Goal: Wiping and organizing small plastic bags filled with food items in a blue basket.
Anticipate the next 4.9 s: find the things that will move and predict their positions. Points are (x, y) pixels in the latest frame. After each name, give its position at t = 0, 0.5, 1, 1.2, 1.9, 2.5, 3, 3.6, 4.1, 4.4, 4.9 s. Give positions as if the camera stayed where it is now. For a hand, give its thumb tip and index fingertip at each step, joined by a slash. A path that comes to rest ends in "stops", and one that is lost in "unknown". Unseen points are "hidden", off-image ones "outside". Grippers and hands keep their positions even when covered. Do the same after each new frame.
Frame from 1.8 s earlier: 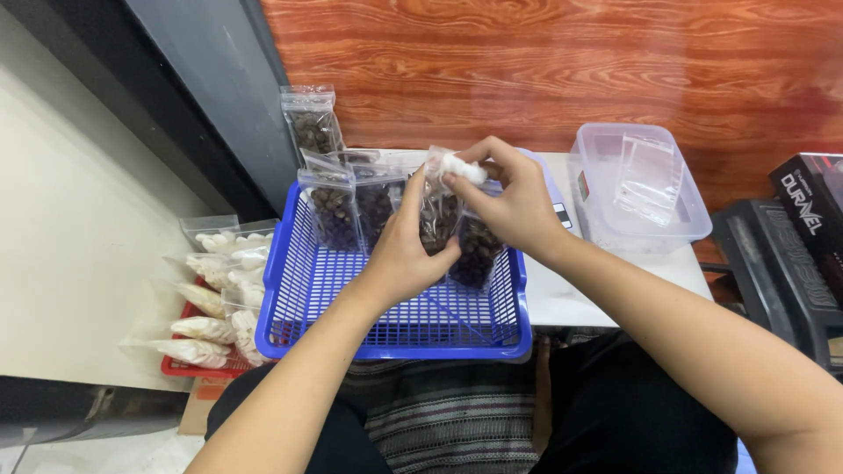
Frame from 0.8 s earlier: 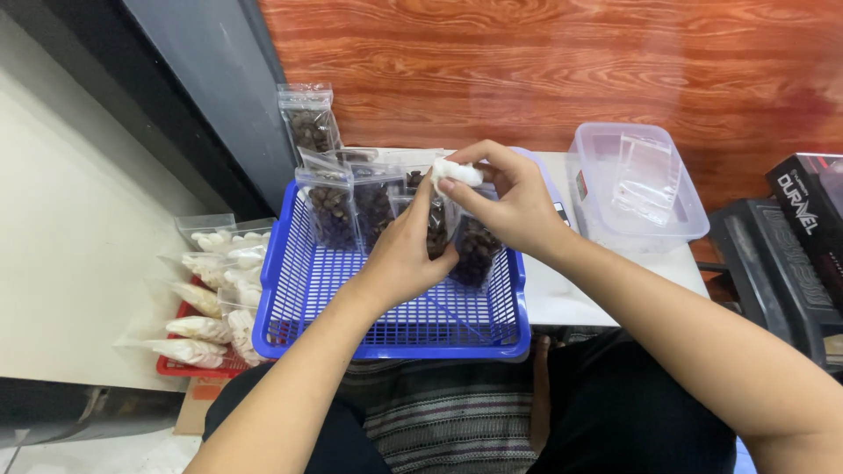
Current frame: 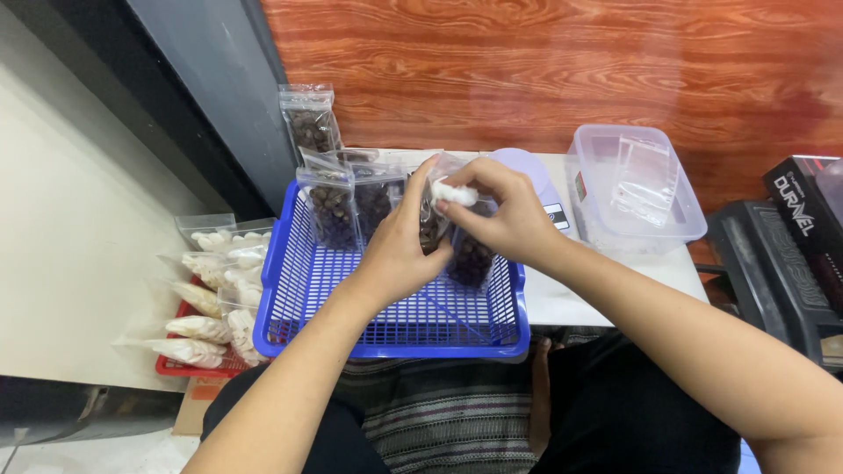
clear zip bag of dark brown snacks: (432, 213) (435, 216) (432, 208) (436, 207) (438, 206) (445, 215) (441, 209) (442, 210) (449, 209) (453, 212) (442, 207)
crumpled white tissue: (453, 194) (444, 206) (458, 196) (471, 179) (465, 172) (464, 171) (465, 181) (470, 178) (486, 161) (478, 167) (475, 173)
left hand: (450, 241)/(439, 149) (447, 244)/(439, 155) (446, 242)/(438, 151) (452, 238)/(441, 147) (455, 242)/(441, 151) (462, 249)/(444, 158) (462, 238)/(438, 145) (463, 236)/(440, 143) (465, 238)/(445, 148) (468, 244)/(451, 154) (461, 236)/(442, 142)
right hand: (445, 202)/(446, 182) (434, 213)/(437, 195) (447, 206)/(446, 188) (461, 192)/(460, 173) (452, 185)/(453, 167) (450, 174)/(457, 155) (446, 187)/(454, 167) (456, 191)/(462, 173) (471, 169)/(477, 153) (461, 175)/(470, 155) (456, 187)/(462, 167)

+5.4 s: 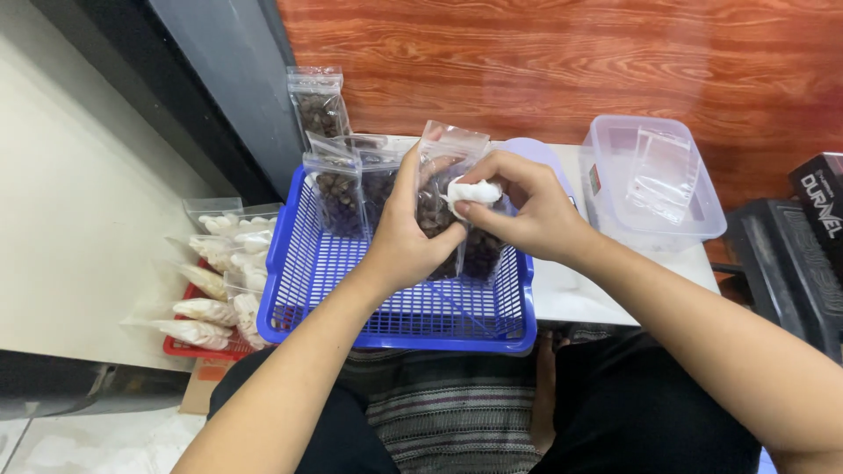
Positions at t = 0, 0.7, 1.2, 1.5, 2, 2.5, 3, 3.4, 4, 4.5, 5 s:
clear zip bag of dark brown snacks: (440, 200) (406, 178) (415, 190) (421, 190) (421, 193) (439, 204) (442, 225) (447, 224) (445, 230) (443, 221) (442, 216)
crumpled white tissue: (473, 194) (452, 224) (438, 257) (432, 251) (421, 266) (432, 257) (451, 200) (463, 182) (448, 207) (467, 173) (470, 162)
left hand: (457, 217)/(440, 124) (418, 156)/(414, 147) (401, 153)/(428, 147) (383, 148)/(436, 154) (376, 155)/(435, 157) (420, 163)/(463, 172) (434, 164)/(465, 169) (441, 164)/(468, 181) (439, 161)/(473, 182) (416, 161)/(465, 166) (431, 173)/(471, 168)
right hand: (456, 201)/(459, 177) (438, 233)/(441, 215) (429, 266)/(427, 252) (429, 263)/(422, 251) (426, 276)/(414, 269) (437, 264)/(426, 252) (451, 219)/(442, 199) (461, 195)/(452, 177) (448, 210)/(439, 198) (454, 185)/(451, 166) (459, 173)/(465, 151)

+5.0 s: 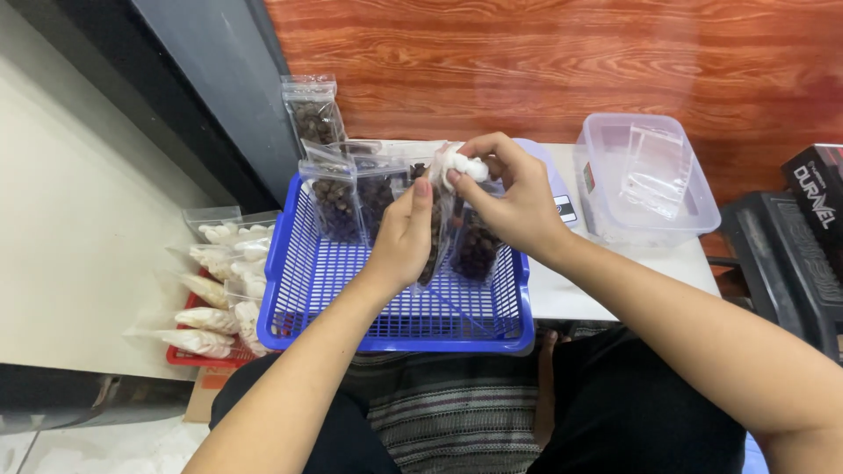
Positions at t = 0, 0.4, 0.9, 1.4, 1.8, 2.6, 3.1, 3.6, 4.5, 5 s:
clear zip bag of dark brown snacks: (437, 221) (439, 225) (437, 228) (420, 217) (432, 223) (431, 223) (435, 236) (438, 231) (416, 220) (408, 208)
crumpled white tissue: (464, 167) (460, 174) (461, 181) (497, 148) (465, 178) (465, 169) (449, 197) (458, 170) (446, 206) (441, 199)
left hand: (424, 180)/(465, 173) (429, 184)/(458, 162) (424, 183)/(469, 223) (429, 166)/(430, 167) (476, 215)/(443, 167) (462, 223)/(448, 173) (466, 238)/(457, 182) (465, 242)/(462, 196) (414, 192)/(421, 147) (392, 163)/(406, 161)
right hand: (453, 178)/(458, 156) (452, 178)/(462, 160) (446, 191)/(458, 173) (480, 155)/(493, 141) (458, 187)/(459, 173) (458, 184)/(457, 177) (446, 202)/(443, 194) (452, 184)/(446, 172) (438, 213)/(436, 202) (432, 215)/(428, 203)

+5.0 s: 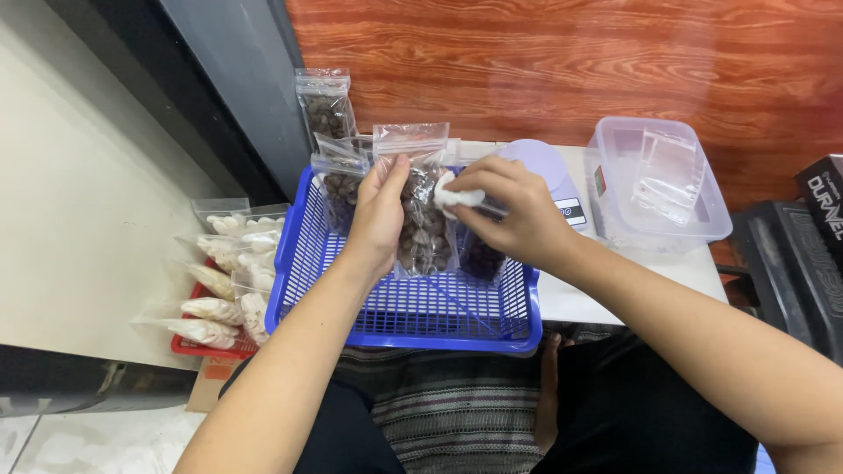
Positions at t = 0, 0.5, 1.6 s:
clear zip bag of dark brown snacks: (420, 204) (402, 193) (430, 225)
crumpled white tissue: (456, 195) (443, 233) (440, 200)
left hand: (407, 158)/(420, 157) (371, 138)/(409, 151) (410, 152)/(475, 167)
right hand: (446, 212)/(443, 199) (437, 243)/(436, 232) (440, 220)/(427, 204)

